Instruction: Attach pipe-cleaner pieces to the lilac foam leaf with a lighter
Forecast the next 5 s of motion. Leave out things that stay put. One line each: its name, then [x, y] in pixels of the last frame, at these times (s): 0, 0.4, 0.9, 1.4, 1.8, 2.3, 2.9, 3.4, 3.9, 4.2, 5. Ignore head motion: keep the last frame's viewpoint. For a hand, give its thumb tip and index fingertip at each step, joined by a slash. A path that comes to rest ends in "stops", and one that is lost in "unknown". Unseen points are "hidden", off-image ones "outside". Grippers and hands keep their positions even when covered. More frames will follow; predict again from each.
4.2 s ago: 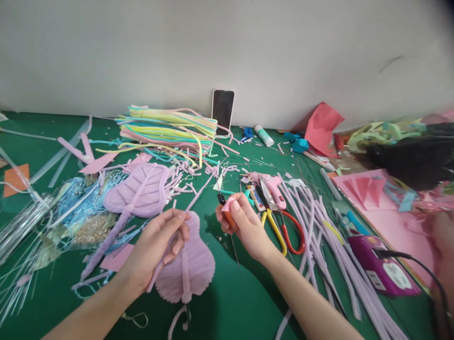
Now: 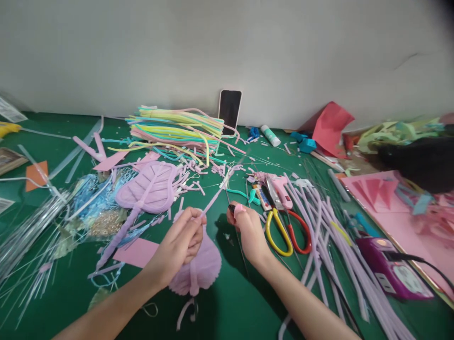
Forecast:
orange lighter: [233, 212] [238, 206] [241, 200] [238, 199] [237, 201] [242, 198] [243, 197] [251, 194] [247, 195] [252, 192] [260, 189]
lilac pipe cleaner: [202, 214] [206, 217] [204, 217] [206, 218] [206, 219] [207, 220] [208, 219] [208, 220] stops
left hand: [203, 215]/[203, 226] [205, 216]/[207, 227] [204, 216]/[207, 230] [205, 217]/[206, 232] [205, 217]/[207, 232] [207, 217]/[209, 233] [208, 218]/[209, 233] [208, 219]/[210, 235] [209, 217]/[210, 234] [209, 220]/[209, 236] [211, 221]/[210, 236]
right hand: [235, 205]/[236, 223] [239, 202]/[240, 216] [240, 203]/[244, 215] [235, 202]/[237, 213] [233, 203]/[235, 212] [238, 199]/[241, 209] [239, 199]/[243, 209] [247, 193]/[251, 204] [243, 196]/[247, 205] [249, 191]/[252, 202] [258, 188]/[261, 199]

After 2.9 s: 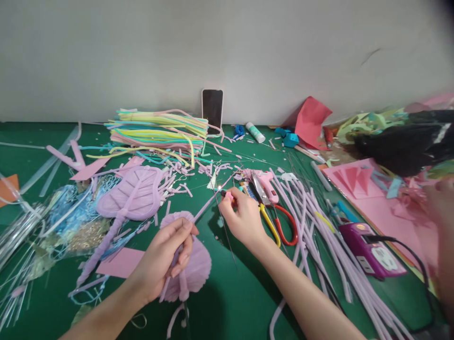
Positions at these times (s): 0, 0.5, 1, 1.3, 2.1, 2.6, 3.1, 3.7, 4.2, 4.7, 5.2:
orange lighter: [228, 196] [236, 193] [232, 194] [237, 191] [245, 187] [224, 201] [220, 209] [215, 215] [212, 208] [220, 209] [225, 208]
lilac pipe cleaner: [193, 222] [194, 223] [193, 223] [194, 224] [195, 225] [192, 220] [188, 216] [190, 217] [186, 214] [182, 215] [190, 219]
left hand: [193, 221]/[195, 236] [194, 222]/[196, 237] [193, 220]/[196, 236] [194, 222]/[196, 239] [196, 224]/[197, 239] [193, 218]/[196, 232] [191, 217]/[193, 221] [193, 219]/[189, 225] [186, 213]/[186, 223] [185, 216]/[186, 222] [192, 221]/[193, 229]
right hand: [225, 198]/[229, 208] [232, 192]/[236, 202] [229, 195]/[233, 204] [234, 190]/[238, 200] [243, 186]/[246, 197] [221, 202]/[225, 212] [214, 210]/[217, 218] [209, 215]/[214, 223] [211, 205]/[211, 220] [221, 194]/[212, 218] [225, 193]/[206, 206]

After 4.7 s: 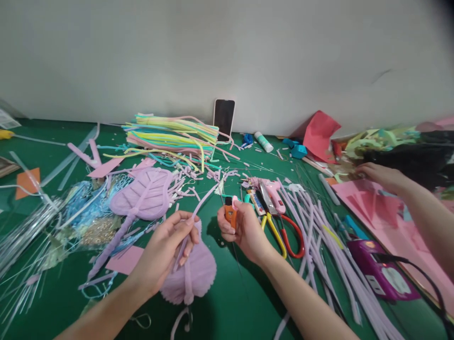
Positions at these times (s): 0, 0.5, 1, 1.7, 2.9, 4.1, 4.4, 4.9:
orange lighter: [230, 214] [235, 214] [239, 207] [235, 206] [226, 218] [231, 204] [232, 200] [235, 200]
lilac pipe cleaner: [193, 217] [200, 222] [202, 224] [198, 220] [200, 227] stops
left hand: [197, 218]/[196, 225] [202, 224]/[202, 232] [201, 229]/[199, 243] [196, 222]/[198, 230] [203, 227]/[201, 240] [203, 231]/[200, 249] [205, 231]/[201, 245] [203, 230]/[199, 242]
right hand: [232, 200]/[222, 223] [236, 199]/[216, 210] [237, 196]/[224, 210] [236, 198]/[238, 218] [220, 213]/[223, 220] [229, 203]/[234, 206] [231, 201]/[235, 203] [232, 201]/[236, 194]

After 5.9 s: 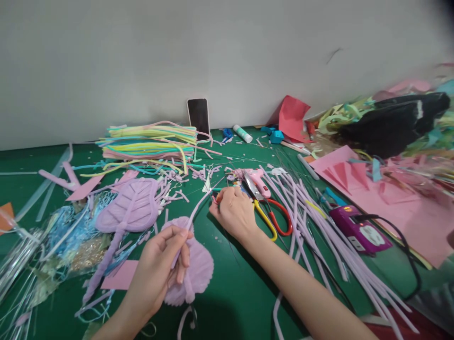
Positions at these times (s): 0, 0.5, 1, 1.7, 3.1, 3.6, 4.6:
orange lighter: [218, 198] [216, 201] [217, 199] [211, 206] [208, 208] [215, 203] [220, 207]
lilac pipe cleaner: [189, 227] [188, 226] [188, 226] [187, 226] [188, 227] [188, 227] [200, 233]
left hand: [189, 228]/[189, 242] [188, 228]/[189, 243] [188, 227]/[189, 241] [188, 227]/[191, 238] [189, 227]/[191, 239] [189, 227]/[190, 240] [200, 256]/[186, 264]
right hand: [216, 198]/[220, 199] [214, 201]/[218, 202] [216, 200]/[220, 200] [211, 206]/[214, 208] [209, 209]/[210, 210] [213, 202]/[218, 204] [221, 208]/[224, 209]

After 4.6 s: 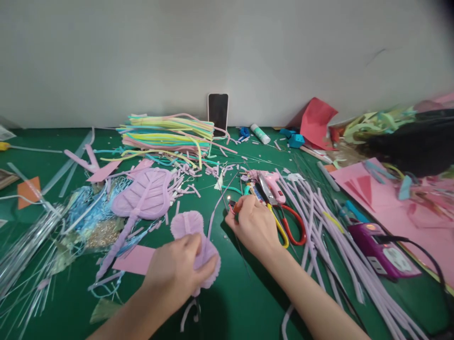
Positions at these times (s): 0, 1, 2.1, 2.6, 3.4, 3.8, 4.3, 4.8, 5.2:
orange lighter: [233, 206] [219, 219] [225, 208] [228, 204] [219, 218] [220, 215] [222, 212] [224, 210] [227, 204]
lilac pipe cleaner: [210, 229] [204, 220] [205, 224] [205, 225] [200, 216] stops
left hand: [208, 251]/[195, 257] [201, 233]/[201, 228] [201, 234]/[201, 233] [202, 235]/[201, 233] [192, 223]/[189, 226] [188, 220]/[185, 225] stops
right hand: [234, 206]/[237, 208] [220, 217]/[223, 219] [225, 208]/[228, 209] [228, 206]/[231, 205] [219, 218]/[221, 220] [221, 216]/[224, 217] [223, 214]/[225, 213] [224, 210]/[227, 209] [227, 206]/[231, 205]

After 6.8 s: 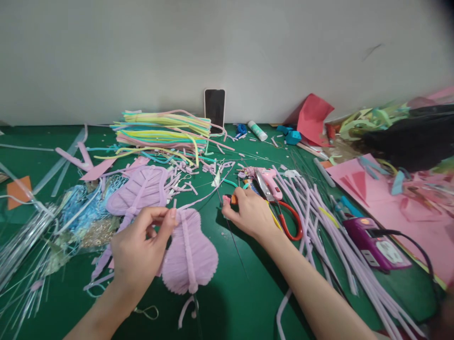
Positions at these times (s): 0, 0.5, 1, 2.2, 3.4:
lilac pipe cleaner: [189, 206] [189, 206] [189, 206] [192, 210] [193, 215]
left hand: [172, 213]/[167, 216] [172, 212]/[167, 215] [172, 213]/[168, 216] [174, 217]/[168, 222] [172, 223]/[167, 229]

